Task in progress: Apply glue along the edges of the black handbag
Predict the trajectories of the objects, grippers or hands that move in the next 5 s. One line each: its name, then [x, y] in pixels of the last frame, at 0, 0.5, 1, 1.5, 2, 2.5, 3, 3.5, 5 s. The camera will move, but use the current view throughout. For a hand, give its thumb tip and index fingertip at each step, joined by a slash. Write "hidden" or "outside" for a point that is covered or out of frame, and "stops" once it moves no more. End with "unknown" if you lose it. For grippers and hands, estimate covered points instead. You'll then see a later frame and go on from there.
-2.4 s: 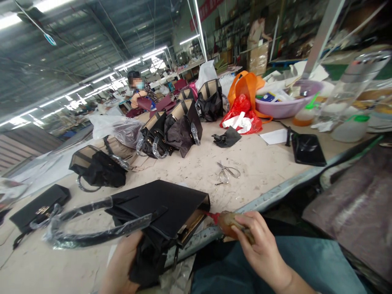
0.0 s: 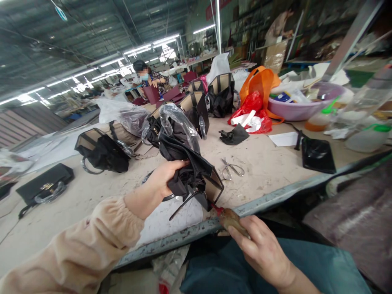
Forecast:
black handbag with beige side panels: [192, 173] [194, 172] [194, 171] [194, 170] [199, 169] [200, 169] [200, 170] [200, 170] [203, 169]
amber glue bottle with red nozzle: [232, 222] [235, 222] [229, 229] [236, 220] [243, 212] [239, 219] [248, 215] [241, 221] [248, 210]
right hand: [244, 234]/[228, 231] [246, 236]/[231, 231] [239, 245]/[226, 241] [247, 230]/[235, 225] [256, 226]/[243, 221] [251, 230]/[236, 226] [253, 215]/[256, 211] [247, 218]/[248, 215] [257, 215]/[254, 210]

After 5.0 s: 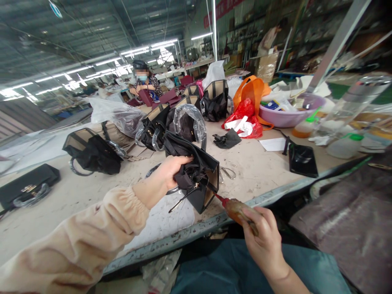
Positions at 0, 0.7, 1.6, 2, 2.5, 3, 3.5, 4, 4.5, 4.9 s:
black handbag with beige side panels: [196, 171] [201, 171] [202, 171] stops
amber glue bottle with red nozzle: [239, 212] [232, 218] [241, 201] [237, 206] [235, 213] [240, 208] [236, 211] [237, 208] [242, 205] [240, 208]
left hand: [192, 161]/[198, 156] [200, 157]/[201, 155] [202, 156]/[204, 152] [203, 155]/[204, 153] stops
right hand: [247, 217]/[244, 212] [241, 222]/[237, 217] [249, 212]/[238, 209] [245, 220]/[233, 215] [246, 224]/[232, 219] [249, 221]/[237, 217] [245, 222]/[233, 218] [246, 218]/[235, 215] [253, 216]/[241, 214] [249, 215]/[239, 211]

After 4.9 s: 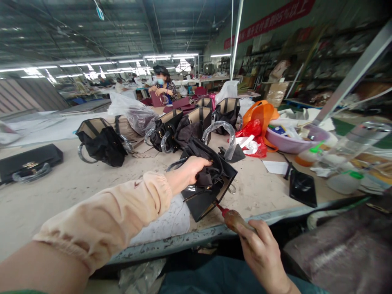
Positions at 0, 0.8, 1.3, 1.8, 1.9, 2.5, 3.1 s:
amber glue bottle with red nozzle: [238, 224] [243, 221] [243, 220] [252, 215] [252, 215] [246, 216] [247, 217]
right hand: [246, 232]/[237, 226] [252, 230]/[246, 225] [253, 227]/[248, 222] [262, 223]/[261, 220] [262, 223]/[261, 221] [255, 226]/[251, 222] [255, 228]/[250, 223]

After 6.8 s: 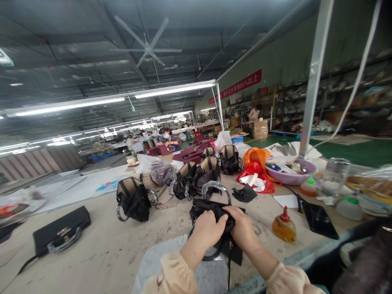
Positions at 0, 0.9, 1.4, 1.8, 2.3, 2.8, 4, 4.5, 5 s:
black handbag with beige side panels: [220, 230] [219, 228] [223, 222] [230, 222] [232, 226] [231, 226] [220, 233] [220, 263] [223, 269]
amber glue bottle with red nozzle: [284, 228] [284, 228] [284, 228] [284, 228] [284, 228] [284, 228] hidden hidden [285, 240]
left hand: [223, 215]/[216, 219] [228, 225]/[230, 209] [226, 214]/[233, 211] unknown
right hand: [235, 224]/[222, 211] [228, 219]/[224, 197] [227, 229]/[229, 191] [229, 226]/[235, 190] [249, 221]/[244, 212] [242, 218]/[233, 210] unknown

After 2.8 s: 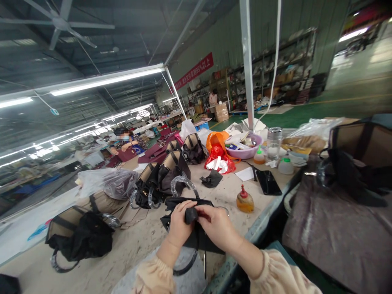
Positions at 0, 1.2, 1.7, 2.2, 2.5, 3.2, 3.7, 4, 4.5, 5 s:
black handbag with beige side panels: [193, 229] [179, 246] [181, 284] [183, 292] [183, 290] outside outside stops
amber glue bottle with red nozzle: [245, 202] hidden hidden [214, 274] [198, 289] [201, 285] [206, 273] [200, 272] [211, 268] [216, 266]
left hand: [190, 215]/[197, 204] [138, 208]/[141, 202] [141, 240]/[144, 225] [145, 246]/[149, 230] [147, 246]/[152, 233] [150, 244]/[152, 233] unknown

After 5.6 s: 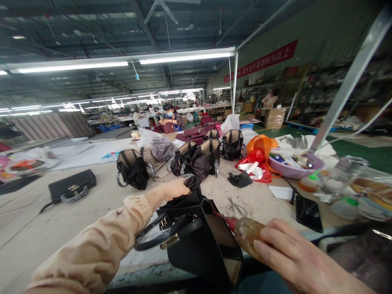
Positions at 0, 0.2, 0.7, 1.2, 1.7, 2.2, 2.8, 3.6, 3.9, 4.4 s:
black handbag with beige side panels: [196, 238] [196, 238] [196, 237] [196, 234] [197, 232] [199, 231] stops
amber glue bottle with red nozzle: [252, 237] [251, 231] [253, 232] [256, 234] [256, 239] [260, 233] [264, 243] [265, 240] [264, 234] [265, 247]
left hand: [188, 196]/[192, 191] [189, 197]/[192, 193] [191, 197]/[193, 193] [193, 197]/[194, 193] [197, 197]/[198, 193] [200, 197]/[201, 193] [202, 197]/[202, 194] stops
right hand: [270, 256]/[254, 251] [271, 244]/[253, 245] [272, 241]/[256, 239] [278, 247]/[259, 239] [275, 250]/[259, 242] [275, 243]/[262, 233] [279, 251]/[267, 244] [274, 245]/[268, 241] [273, 240]/[269, 238] [275, 252]/[268, 247]

